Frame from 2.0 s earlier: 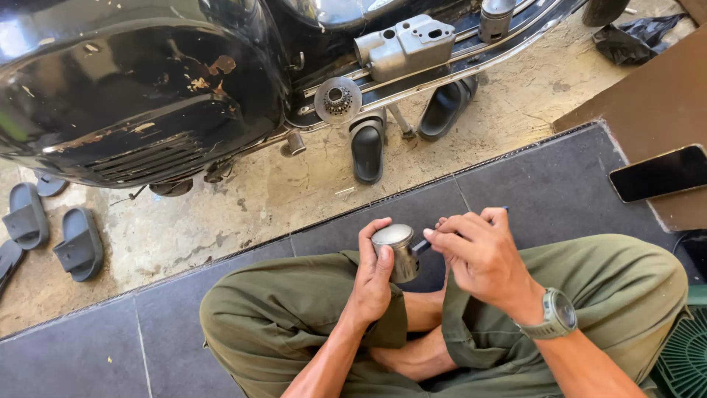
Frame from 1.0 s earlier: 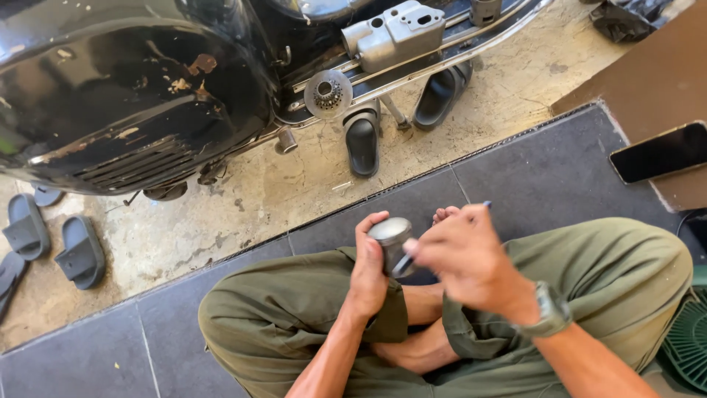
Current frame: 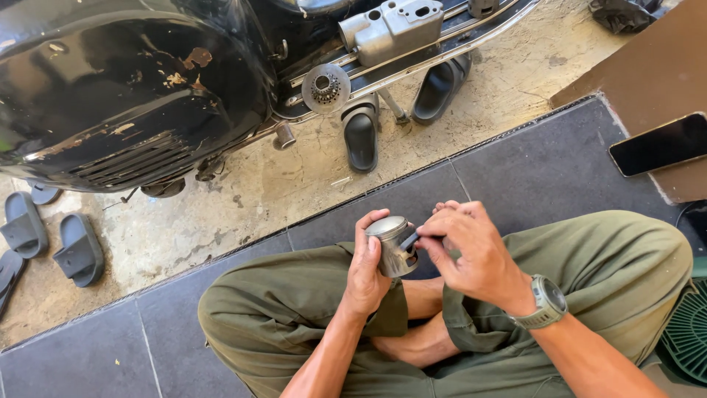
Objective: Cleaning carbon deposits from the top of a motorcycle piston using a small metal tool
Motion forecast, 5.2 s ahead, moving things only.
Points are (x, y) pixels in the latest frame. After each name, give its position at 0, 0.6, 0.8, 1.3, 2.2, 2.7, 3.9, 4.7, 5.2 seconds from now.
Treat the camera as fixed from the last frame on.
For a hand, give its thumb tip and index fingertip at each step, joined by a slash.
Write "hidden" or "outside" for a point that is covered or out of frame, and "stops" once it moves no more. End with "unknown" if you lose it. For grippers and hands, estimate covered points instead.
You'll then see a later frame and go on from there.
small blue-handled brush: (442, 226) (445, 226) (442, 234) (438, 228) (437, 233) (438, 222) (438, 225) (446, 224) (458, 218)
right hand: (423, 238)/(421, 234) (422, 238)/(423, 242) (421, 243)/(423, 248) (423, 240)/(422, 243) (419, 244)/(417, 245) (424, 234)/(421, 228) (418, 239)/(416, 234) (422, 232)/(422, 238) (429, 226)/(432, 232)

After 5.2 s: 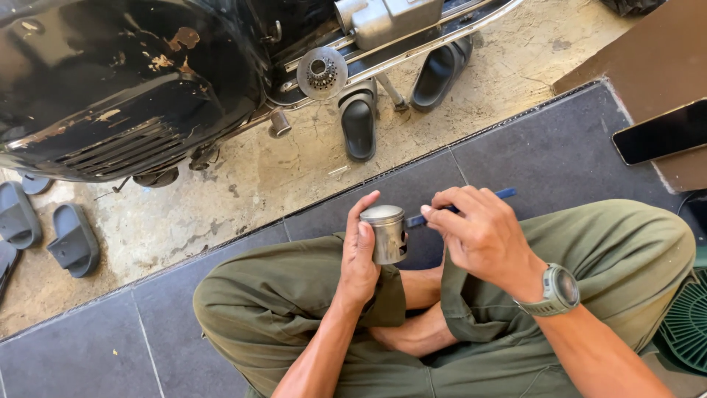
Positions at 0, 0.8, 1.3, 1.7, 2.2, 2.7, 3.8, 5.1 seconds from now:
silver metal piston: (386, 233) (391, 235) (393, 237) (394, 238) (392, 236) (394, 236) (399, 234) (392, 248)
small blue-handled brush: (460, 208) (461, 218) (461, 220) (460, 226) (444, 216) (445, 217) (448, 213) (451, 202)
left hand: (361, 225)/(375, 194) (373, 226)/(383, 195) (379, 228)/(387, 196) (381, 230)/(389, 197) (373, 226)/(385, 197) (384, 230)/(390, 202) (419, 246)/(393, 206) (365, 236)/(400, 211)
right hand: (429, 215)/(432, 222) (428, 227)/(425, 228) (426, 230)/(426, 232) (422, 237)/(422, 237) (419, 231)/(414, 223) (420, 230)/(420, 239) (424, 223)/(419, 234) (432, 215)/(427, 212)

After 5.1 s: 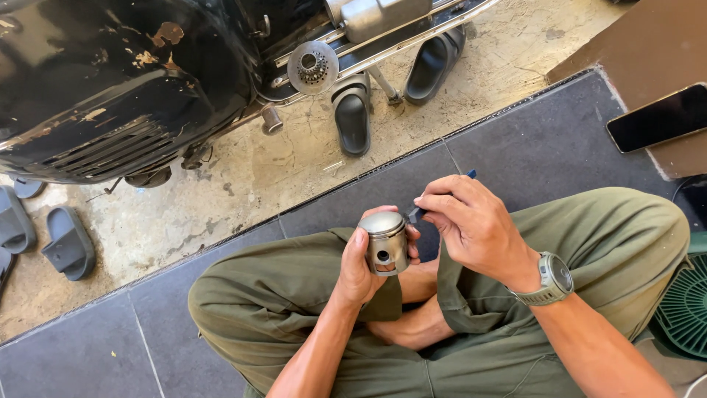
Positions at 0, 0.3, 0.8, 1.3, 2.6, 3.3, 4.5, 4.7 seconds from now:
left hand: (358, 232)/(393, 206) (357, 227)/(393, 207) (372, 239)/(400, 216) (371, 241)/(399, 215) (366, 239)/(400, 226) (374, 239)/(389, 212) (371, 225)/(387, 200) (374, 229)/(385, 202)

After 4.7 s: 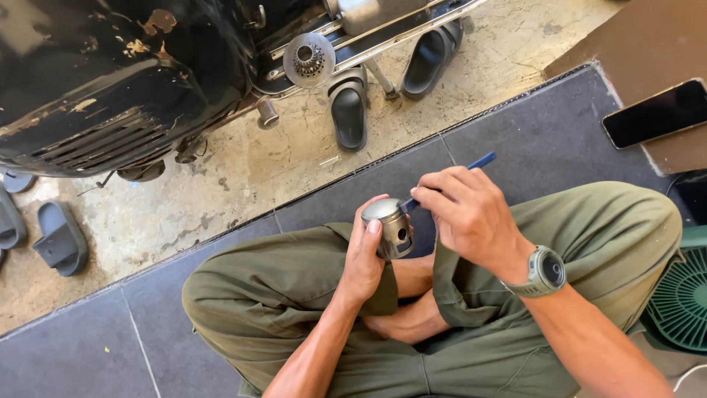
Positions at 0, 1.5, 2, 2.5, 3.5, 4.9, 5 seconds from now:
small blue-handled brush: (446, 182) (436, 193) (438, 192) (444, 185) (434, 196) (443, 188) (435, 196)
right hand: (426, 195)/(415, 197) (420, 211)/(404, 216) (426, 212)/(405, 215) (436, 197)/(415, 205) (419, 214)/(403, 224) (423, 200)/(420, 210) (410, 211)/(406, 221)

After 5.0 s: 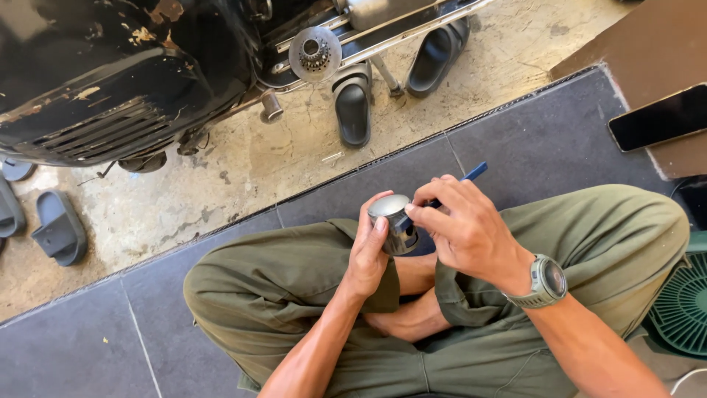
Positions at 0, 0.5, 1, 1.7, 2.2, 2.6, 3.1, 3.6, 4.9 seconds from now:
silver metal piston: (393, 223) (390, 223) (400, 237) (383, 279) (390, 224) (388, 202) (390, 205) (387, 204) (384, 198)
small blue-handled brush: (442, 197) (447, 190) (471, 218) (462, 274) (469, 182) (453, 178) (453, 179) (453, 182) (436, 202)
left hand: (375, 220)/(382, 194) (374, 218)/(384, 192) (384, 235)/(387, 202) (358, 287)/(368, 236) (407, 246)/(380, 200) (404, 215)/(382, 179) (404, 220)/(387, 185) (403, 216)/(382, 183) (400, 208)/(380, 179)
right hand: (416, 211)/(412, 221) (426, 202)/(420, 210) (450, 232)/(438, 241) (436, 298)/(408, 297) (451, 184)/(453, 177) (438, 182)/(438, 173) (436, 182)/(435, 176) (435, 185)/(433, 180) (400, 208)/(403, 208)

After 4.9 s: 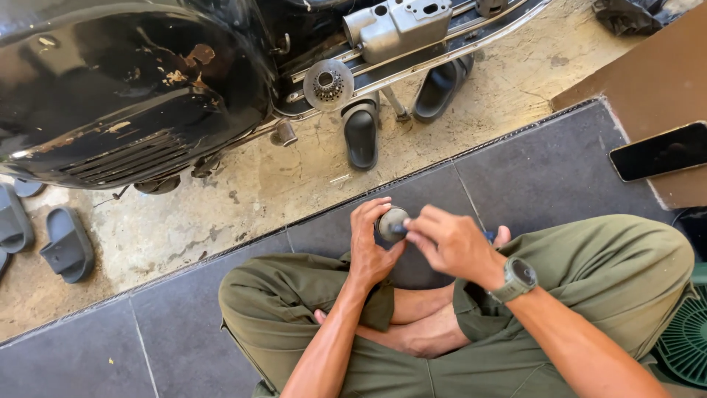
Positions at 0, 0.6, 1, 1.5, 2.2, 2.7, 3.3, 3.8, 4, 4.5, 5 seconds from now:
small blue-handled brush: (444, 231) (445, 225) (497, 177) (657, 185) (466, 214) (431, 235) (432, 232) (437, 230) (438, 223) (426, 230) (433, 226)
right hand: (410, 236)/(412, 236) (411, 229)/(411, 225) (481, 183)/(482, 165) (637, 180)/(636, 176) (455, 220)/(446, 205) (407, 236)/(404, 228) (407, 236)/(407, 234) (410, 233)/(416, 234) (414, 222)/(420, 224) (406, 232)/(409, 232) (410, 230)/(413, 231)

